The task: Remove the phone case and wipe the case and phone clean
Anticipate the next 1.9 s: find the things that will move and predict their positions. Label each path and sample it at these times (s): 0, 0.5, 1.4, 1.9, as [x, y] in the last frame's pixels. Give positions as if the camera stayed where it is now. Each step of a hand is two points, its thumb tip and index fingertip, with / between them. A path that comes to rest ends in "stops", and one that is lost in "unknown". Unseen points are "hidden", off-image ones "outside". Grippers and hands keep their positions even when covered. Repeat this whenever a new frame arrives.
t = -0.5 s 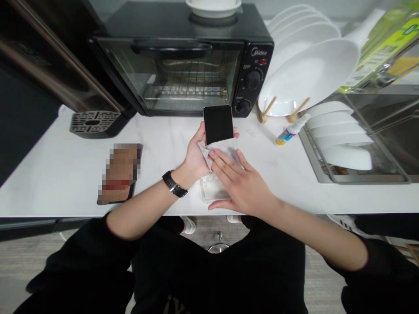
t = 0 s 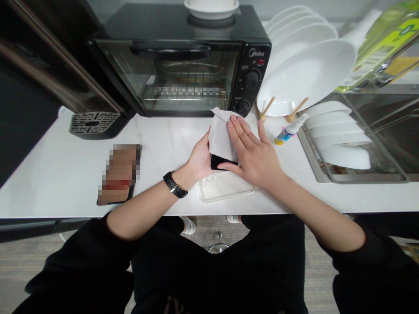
black-screen smartphone: [225, 145] [222, 140] [229, 139] [246, 154]
light gray cleaning cloth: [225, 135] [218, 153] [267, 160] hidden
left hand: [217, 128]/[234, 126] [213, 132]/[234, 133] [216, 118]/[235, 116] [239, 188]/[236, 137]
right hand: [218, 164]/[226, 121] [213, 171]/[207, 150] [262, 165]/[266, 143] [244, 176]/[251, 150]

